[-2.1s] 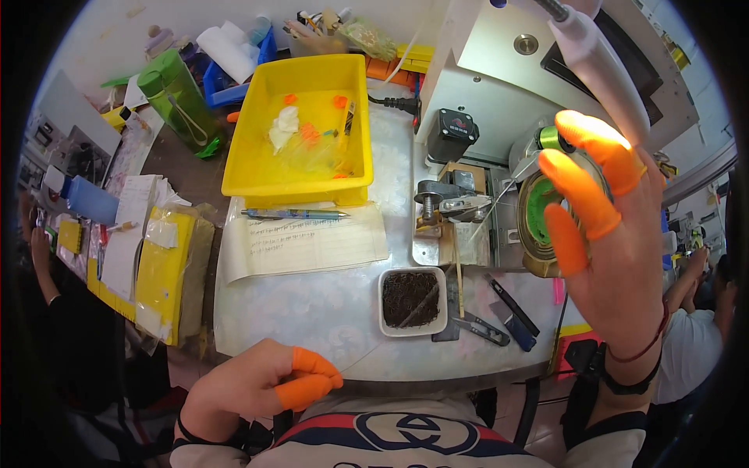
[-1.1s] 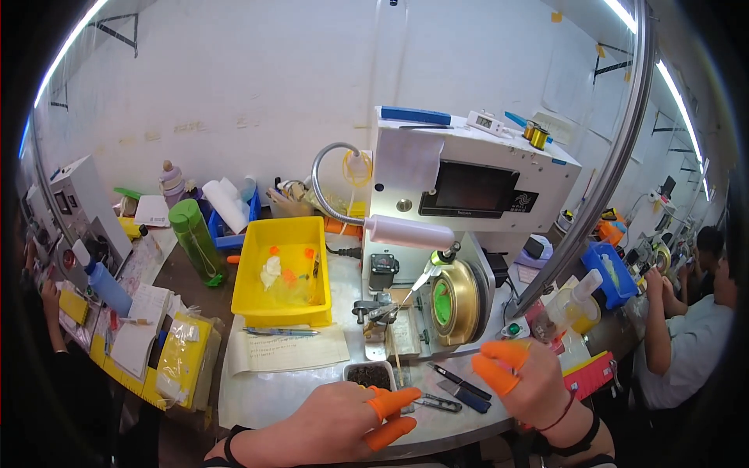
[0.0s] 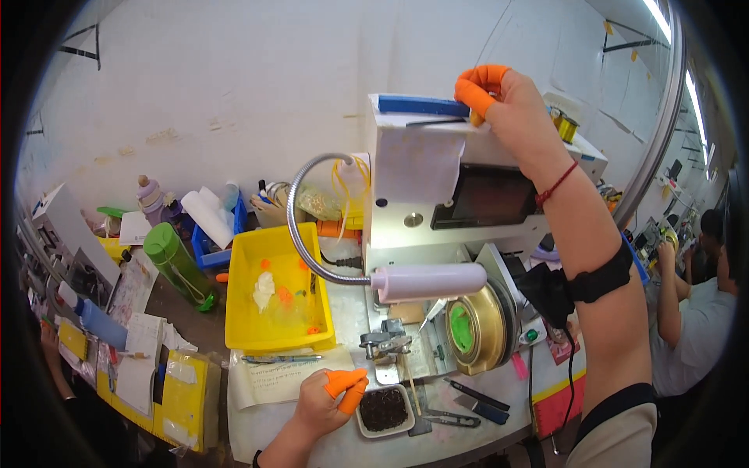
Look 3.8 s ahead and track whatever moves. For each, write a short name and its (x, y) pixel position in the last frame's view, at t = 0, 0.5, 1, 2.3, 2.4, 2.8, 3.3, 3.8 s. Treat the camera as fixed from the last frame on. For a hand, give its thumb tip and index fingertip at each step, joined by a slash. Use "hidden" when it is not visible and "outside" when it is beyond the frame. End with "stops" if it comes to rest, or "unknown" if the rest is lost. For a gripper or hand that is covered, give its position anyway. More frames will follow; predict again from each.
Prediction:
thin loose wire strand: (489, 41) (469, 70) (469, 70) hidden hidden hidden hidden hidden
left hand: (365, 387)/(364, 375) (359, 388)/(361, 381) (359, 386)/(361, 379) (374, 333)/(384, 307) (382, 320)/(392, 295) (407, 325)/(417, 314) (419, 414)/(428, 406) outside/(422, 458)
right hand: (463, 89)/(463, 88) (549, 215)/(545, 196) (547, 218)/(539, 197) (416, 342)/(407, 327) (416, 335)/(406, 323) (403, 307)/(399, 291) (451, 368)/(422, 353) (421, 355)/(407, 353)

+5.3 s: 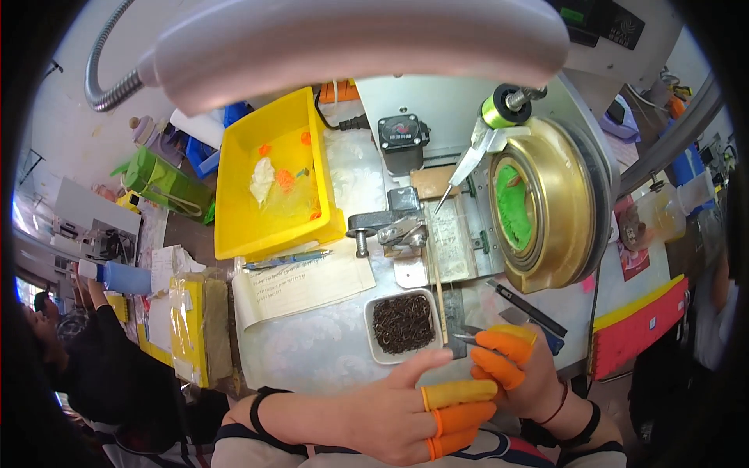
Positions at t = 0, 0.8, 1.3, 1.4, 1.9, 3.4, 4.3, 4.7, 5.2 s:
dark metal thread snips: (475, 337) (493, 343) (493, 343) (493, 343) (478, 350) (477, 360) stops
white gooseneck lamp: (357, 44) (451, 69) (565, 9) stops
left hand: (451, 435)/(469, 426) (428, 412)/(440, 409) (429, 410)/(438, 406) (429, 411)/(438, 407) (430, 412)/(442, 407) (423, 409)/(438, 402) (424, 407)/(439, 399) (425, 402)/(437, 394) (427, 396)/(439, 390)
right hand: (477, 376)/(472, 358) (553, 139)/(573, 78) (578, 207)/(614, 133) (529, 355)/(547, 349) (488, 365)/(483, 347) stops

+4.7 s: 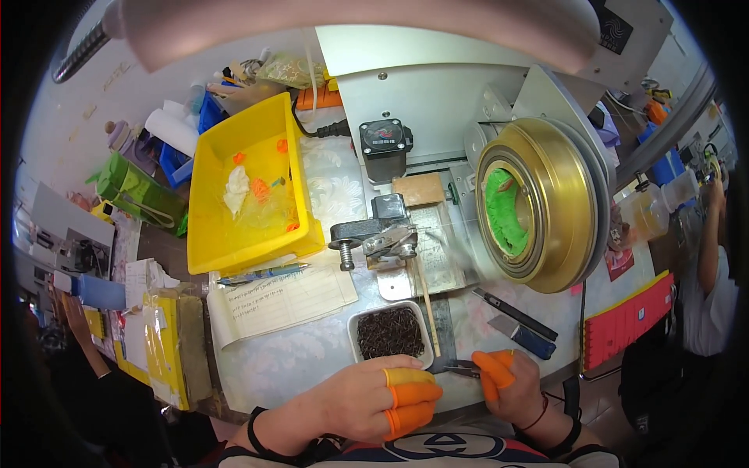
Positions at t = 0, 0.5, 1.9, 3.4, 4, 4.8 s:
dark metal thread snips: (463, 367) (463, 368) (466, 371) (451, 287) (440, 280) (475, 396)
slim wound wire bundle: hidden hidden hidden (376, 225) (295, 242) (226, 257)
left hand: (420, 417)/(432, 408) (421, 411)/(434, 404) (361, 258)/(368, 223) (339, 194)/(373, 194) (347, 220)/(365, 222) (88, 206)/(108, 171)
right hand: (484, 373)/(476, 356) (482, 374)/(475, 356) (464, 382)/(470, 355) (483, 245)/(403, 280) (467, 241)/(402, 280) (469, 417)/(443, 389)

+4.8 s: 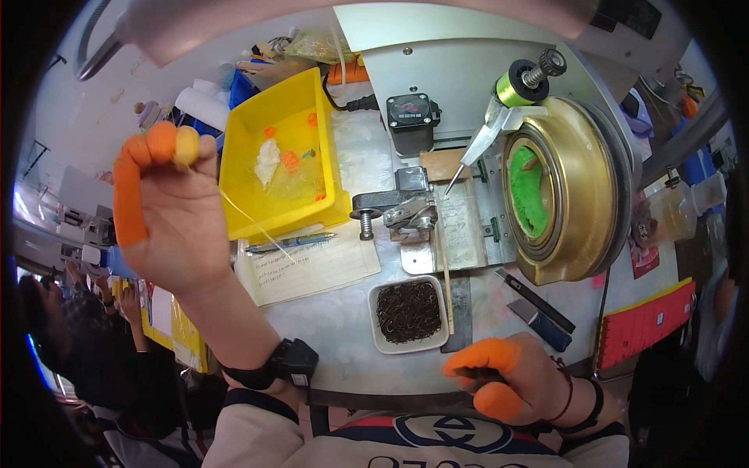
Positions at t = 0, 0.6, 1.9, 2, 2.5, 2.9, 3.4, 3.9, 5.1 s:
dark metal thread snips: (480, 377) (515, 337) (518, 330) (517, 331) (520, 330) (519, 330) (518, 332) (525, 331) (537, 318)
left hand: (121, 179)/(140, 147) (224, 123)/(228, 87) (186, 123)/(195, 92) (196, 111)/(204, 85) (201, 130)/(174, 59) (190, 130)/(177, 72) (217, 126)/(185, 58) (134, 243)/(132, 226) (106, 366)/(98, 364)
right hand: (470, 397)/(451, 366) (504, 344)/(517, 323) (510, 337)/(520, 316) (507, 338)/(518, 318) (511, 337)/(520, 316) (511, 337)/(520, 315) (507, 339)/(519, 318) (513, 337)/(524, 315) (524, 317)/(531, 296)

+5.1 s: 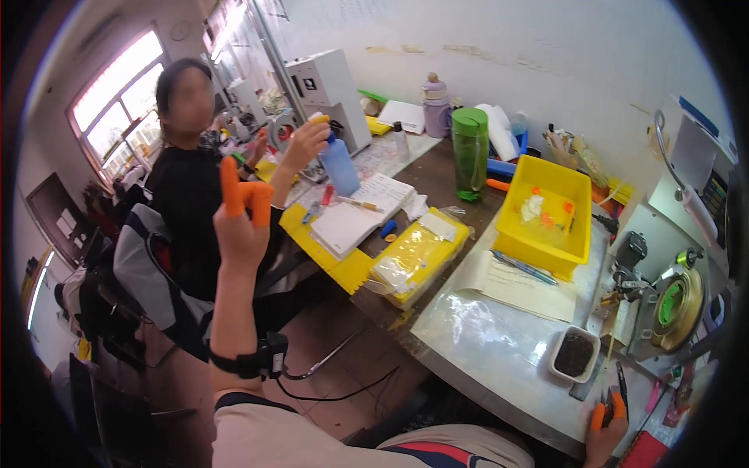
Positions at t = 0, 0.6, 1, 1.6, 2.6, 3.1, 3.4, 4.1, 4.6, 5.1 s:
left hand: (261, 200)/(250, 189) (250, 290)/(149, 297) (345, 194)/(387, 85) (370, 242)/(509, 92) (631, 273)/(637, 248) (625, 275)/(630, 250) (623, 273)/(625, 251) (626, 273)/(633, 250) (384, 118)/(459, 154) (679, 409)/(693, 371)
right hand: (601, 405)/(612, 393) (594, 409)/(607, 398) (596, 408)/(609, 396) (597, 409)/(609, 394) (645, 330)/(646, 310) (649, 303)/(643, 282) (647, 293)/(633, 277) (647, 313)/(645, 300) (647, 327)/(649, 310) (646, 322)/(649, 314)

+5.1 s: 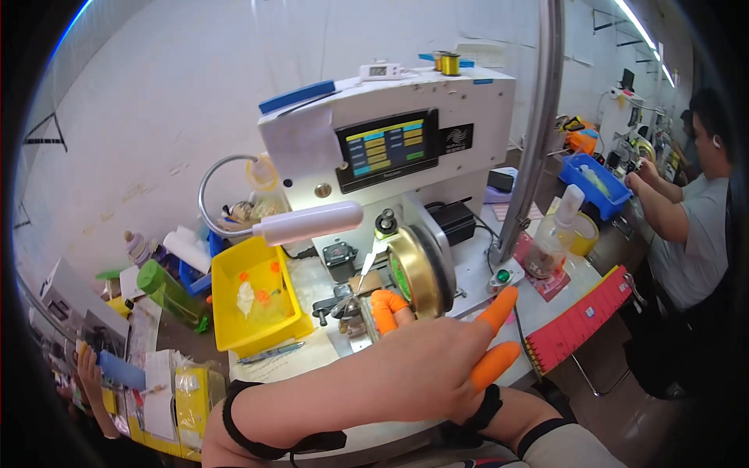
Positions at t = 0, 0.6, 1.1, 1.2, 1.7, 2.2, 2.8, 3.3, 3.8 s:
left hand: (491, 361)/(483, 300) (399, 438)/(402, 409) (359, 435)/(360, 394) (352, 436)/(351, 395) (292, 402)/(285, 370) (297, 355)/(291, 325) (309, 357)/(303, 326) (307, 366)/(300, 332) (314, 374)/(307, 340)
right hand: (398, 297)/(397, 287) (381, 308)/(375, 300) (396, 372)/(391, 372) (404, 383)/(401, 376) (406, 403)/(397, 371) (343, 302)/(341, 287) (352, 299)/(346, 292) (365, 351)/(358, 343) (346, 302)/(340, 289)

